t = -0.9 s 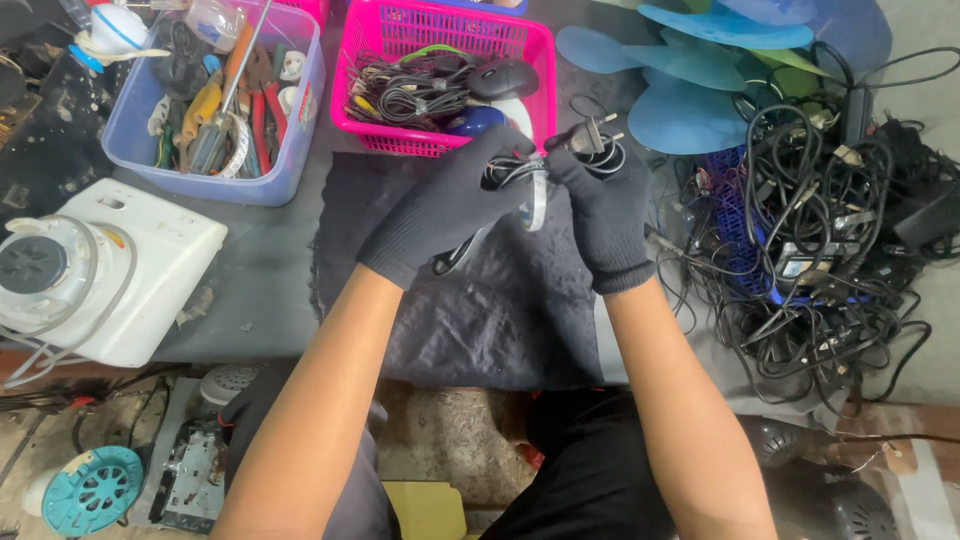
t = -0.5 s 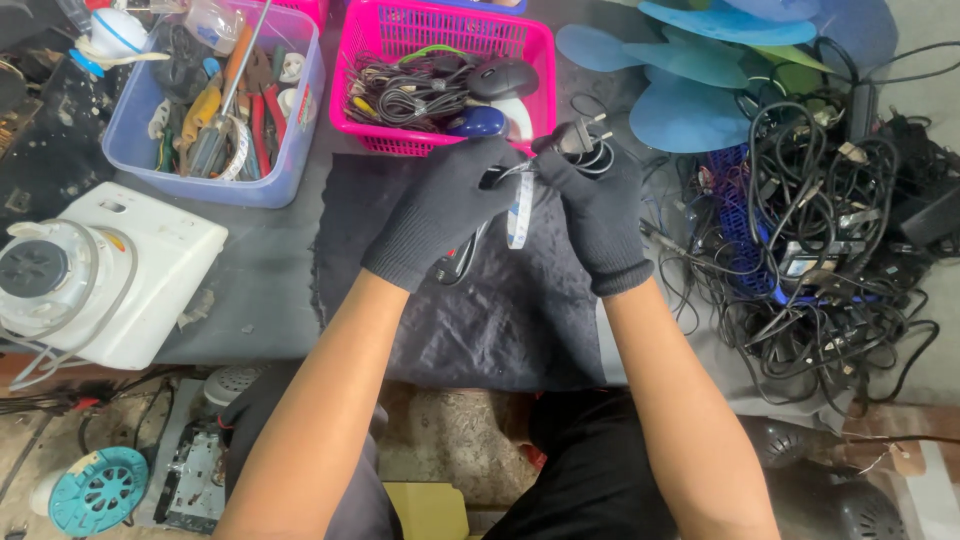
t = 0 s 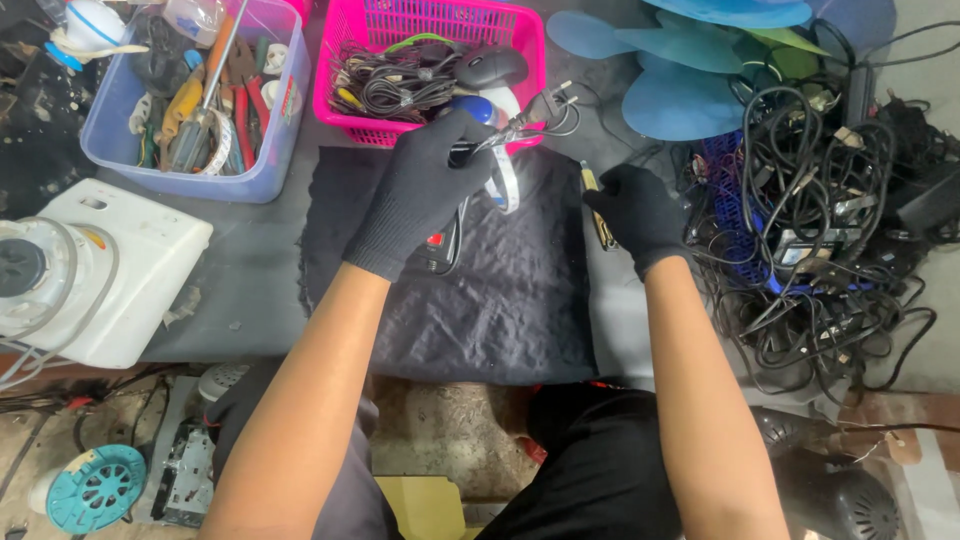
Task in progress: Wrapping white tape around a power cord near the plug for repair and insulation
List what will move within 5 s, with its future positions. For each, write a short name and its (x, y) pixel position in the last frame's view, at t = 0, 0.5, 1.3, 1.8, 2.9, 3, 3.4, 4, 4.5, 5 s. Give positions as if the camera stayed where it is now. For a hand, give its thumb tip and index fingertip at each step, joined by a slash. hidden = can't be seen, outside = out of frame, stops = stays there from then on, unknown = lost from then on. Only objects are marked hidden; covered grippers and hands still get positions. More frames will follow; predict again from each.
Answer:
black power strip with bundled cord: (473, 168) (468, 165) (469, 166) (465, 166) (472, 167) (470, 167) (472, 168) (474, 168) (476, 166) (510, 172)
white tape roll: (502, 177) (492, 170) (482, 181) (471, 197) hidden hidden hidden hidden (495, 159) (530, 175)
yellow utility knife: (597, 207) (591, 185) (562, 155) (530, 176) (513, 167) (513, 167) (540, 153) (511, 167) (584, 156) (595, 187)
left hand: (488, 161)/(490, 148) (474, 152)/(476, 134) (488, 145)/(483, 132) (482, 162)/(479, 121) (477, 170)/(465, 141) (478, 170)/(464, 146) (481, 162)/(455, 140) (482, 166)/(468, 137) (482, 163)/(470, 135) (516, 171)/(505, 148)
right hand: (584, 196)/(603, 182) (589, 200)/(603, 188) (567, 156)/(562, 137) (535, 147)/(526, 138) (529, 179)/(526, 149) (531, 179)/(526, 151) (554, 166)/(555, 141) (526, 184)/(527, 159) (592, 165)/(586, 150) (592, 195)/(606, 179)

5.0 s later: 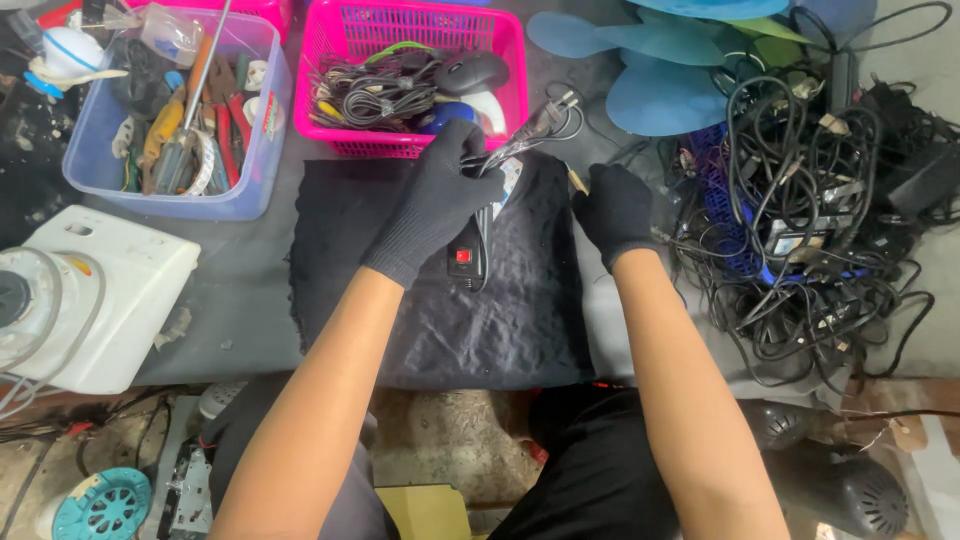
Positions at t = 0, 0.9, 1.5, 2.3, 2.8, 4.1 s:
black power strip with bundled cord: (490, 177) (496, 178) (486, 182) (488, 209) (468, 170) (484, 174)
white tape roll: (510, 179) (597, 160) (583, 187) stops
yellow utility knife: (581, 186) (560, 219) (560, 219) (560, 219) (560, 219) hidden
left hand: (496, 176)/(484, 153) (495, 169)/(482, 151) (503, 175)/(488, 159) (508, 209)/(502, 186) (482, 162)/(467, 154) (496, 163)/(489, 174)
right hand: (579, 195)/(592, 177) (611, 156)/(614, 180) (553, 158)/(555, 149) (498, 198)/(515, 175) (514, 139)/(507, 136) (496, 125)/(484, 127)

